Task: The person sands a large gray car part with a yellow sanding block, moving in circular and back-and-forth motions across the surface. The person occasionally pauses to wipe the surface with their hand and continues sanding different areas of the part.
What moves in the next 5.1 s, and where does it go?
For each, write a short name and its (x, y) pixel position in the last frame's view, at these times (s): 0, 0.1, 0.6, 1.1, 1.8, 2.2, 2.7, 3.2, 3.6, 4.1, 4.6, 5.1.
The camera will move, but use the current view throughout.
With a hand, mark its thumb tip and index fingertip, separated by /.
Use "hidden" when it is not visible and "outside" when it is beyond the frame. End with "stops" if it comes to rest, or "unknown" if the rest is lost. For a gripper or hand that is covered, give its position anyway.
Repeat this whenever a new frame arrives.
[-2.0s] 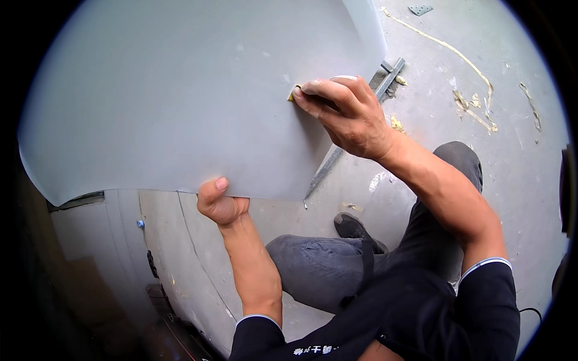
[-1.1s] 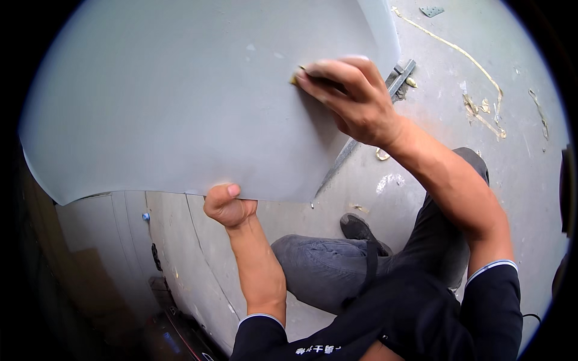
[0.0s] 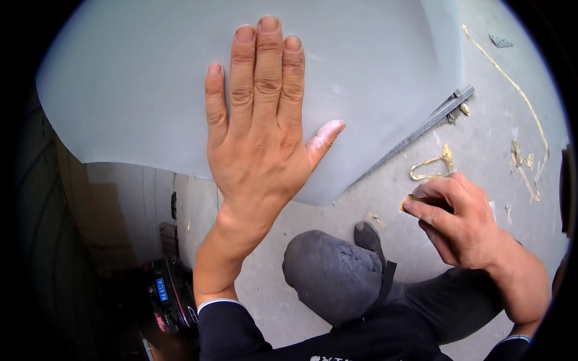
yellow sanding block: (410, 203) (408, 207) (406, 205) (406, 202) (357, 95) (336, 105) (346, 108) (359, 59) (353, 88) (347, 67) (362, 99) (333, 60)
left hand: (338, 126)/(293, 37) (344, 134)/(314, 53) (362, 194)/(376, 143) (348, 182)/(355, 127) (227, 176)/(226, 143) (236, 164)/(250, 135) (236, 160)/(250, 133) (235, 164)/(254, 131) (229, 166)/(247, 132) (238, 159)/(257, 123) stops
right hand: (429, 221)/(412, 208) (429, 225)/(412, 210) (426, 226)/(411, 208) (426, 222)/(410, 204) (384, 114)/(369, 97) (366, 132)/(344, 109) (363, 141)/(346, 110) (347, 104)/(329, 80) (351, 121)/(328, 101) (340, 110)/(319, 86) (353, 121)/(330, 104) (336, 108)/(315, 83)

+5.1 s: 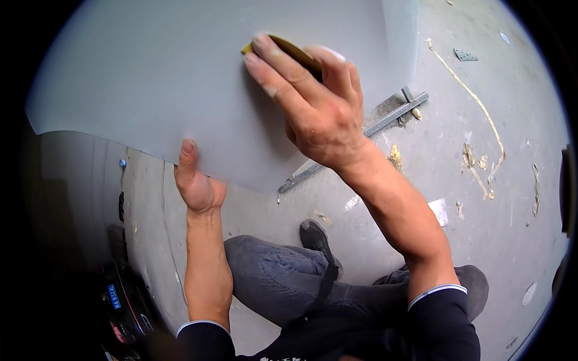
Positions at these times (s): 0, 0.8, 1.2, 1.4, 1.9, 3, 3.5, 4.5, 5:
yellow sanding block: (287, 49) (302, 71) (275, 46) (304, 77) (299, 79) (309, 78) (307, 89) (304, 94) (253, 30)
left hand: (182, 143)/(202, 113) (182, 147)/(200, 115) (181, 147)/(202, 115) (184, 146)/(200, 112) (181, 146)/(200, 115) (181, 159)/(198, 121) (202, 158)/(204, 122) (200, 165)/(203, 124) (201, 174)/(207, 128)
right hand: (284, 95)/(267, 68) (289, 104)/(269, 84) (281, 99)/(256, 74) (294, 109)/(270, 88) (290, 111)/(268, 90) (316, 99)/(288, 76) (305, 113)/(284, 86) (299, 109)/(283, 84) (279, 72)/(250, 41)

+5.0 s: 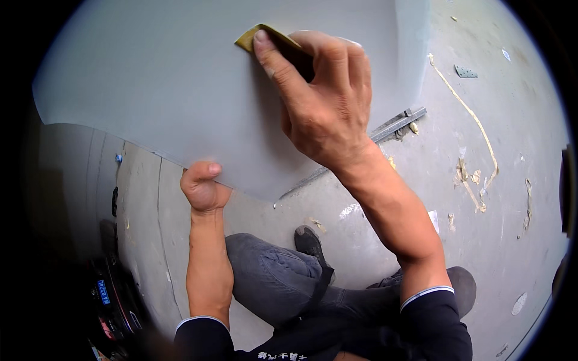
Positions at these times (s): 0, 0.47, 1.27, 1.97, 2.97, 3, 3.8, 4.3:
yellow sanding block: (275, 42) (304, 73) (331, 24) (349, 55) (367, 34) (359, 40) (357, 39) (372, 30)
left hand: (208, 175)/(217, 132) (208, 169)/(214, 127) (207, 175)/(208, 132) (213, 178)/(218, 129) (209, 162)/(217, 130) (207, 163)/(216, 133) (200, 165)/(216, 135) (198, 165)/(214, 136)
right hand: (295, 86)/(272, 53) (310, 97)/(291, 68) (348, 56)/(341, 28) (333, 111)/(352, 37) (327, 51)/(371, 11) (326, 51)/(370, 11) (319, 56)/(356, 17) (332, 44)/(365, 10)

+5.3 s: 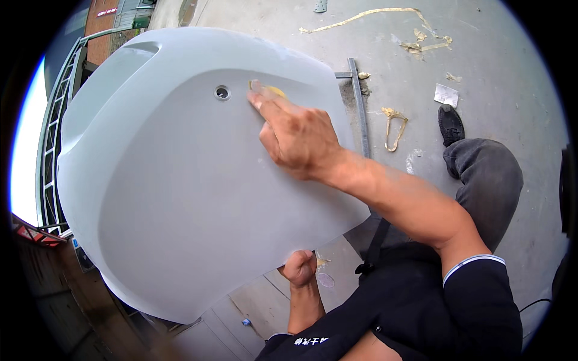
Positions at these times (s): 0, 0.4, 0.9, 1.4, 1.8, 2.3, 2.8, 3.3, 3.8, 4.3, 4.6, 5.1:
yellow sanding block: (272, 92) (277, 119) (274, 99) (269, 84) (278, 120) (273, 114) (272, 79) (269, 75) (264, 77) (247, 96) (257, 101) (274, 111)
left hand: (301, 257)/(291, 241) (301, 256)/(291, 237) (301, 261)/(291, 243) (299, 253)/(290, 239) (301, 255)/(288, 235) (301, 255)/(286, 236) (299, 252)/(289, 237) (297, 249)/(293, 242) (298, 258)/(288, 241) (307, 245)/(291, 229) (327, 220)/(317, 205) (319, 224)/(310, 216)
right hand: (276, 140)/(258, 111) (273, 143)/(260, 113) (271, 134)/(259, 109) (270, 129)/(257, 105) (268, 136)/(256, 105) (270, 138)/(249, 94) (269, 120)/(251, 80) (262, 112)/(247, 73) (261, 120)/(241, 83) (260, 121)/(235, 78) (276, 95)/(254, 53) (283, 121)/(264, 89)

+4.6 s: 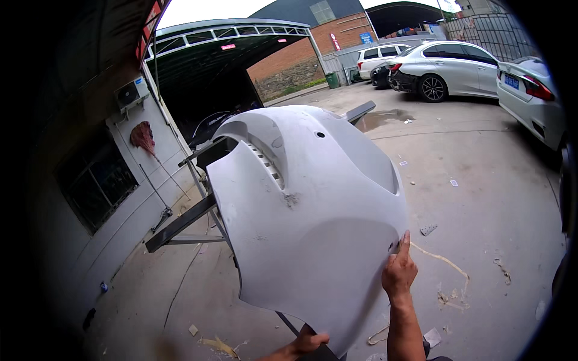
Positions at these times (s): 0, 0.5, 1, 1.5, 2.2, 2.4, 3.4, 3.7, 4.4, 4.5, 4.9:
yellow sanding block: (385, 257) (383, 268) (380, 274) (390, 268) (388, 271) (380, 278) (394, 258) (396, 259) (387, 270) (395, 261) (382, 275)
left hand: (325, 336)/(333, 324) (321, 333)/(328, 325) (301, 337)/(311, 319) (291, 334)/(298, 326) (294, 335)/(301, 326) (291, 332)/(296, 327) (296, 331)/(300, 326) (298, 330)/(299, 328) (300, 329)/(299, 329) (299, 329)/(295, 331) (299, 328)/(298, 328)
right hand: (391, 263)/(405, 238) (382, 276)/(391, 255) (371, 284)/(380, 263) (373, 280)/(382, 261) (371, 283)/(379, 265) (369, 284)/(377, 267) (373, 276)/(381, 261) (375, 276)/(381, 260) (372, 281)/(378, 263) (378, 276)/(384, 258) (371, 280)/(377, 264)

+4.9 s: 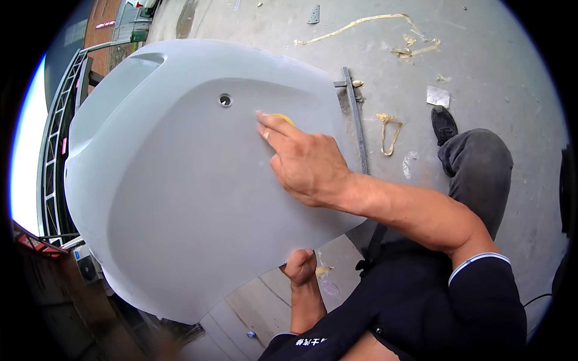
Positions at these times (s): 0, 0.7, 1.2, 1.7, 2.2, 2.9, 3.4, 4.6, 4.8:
right hand: (275, 142)/(264, 117) (271, 128)/(266, 108) (265, 117)/(262, 96) (270, 126)/(265, 107) (269, 133)/(264, 111) (275, 132)/(270, 115) (270, 125)/(266, 107) (266, 124)/(260, 103) (263, 129)/(256, 104)

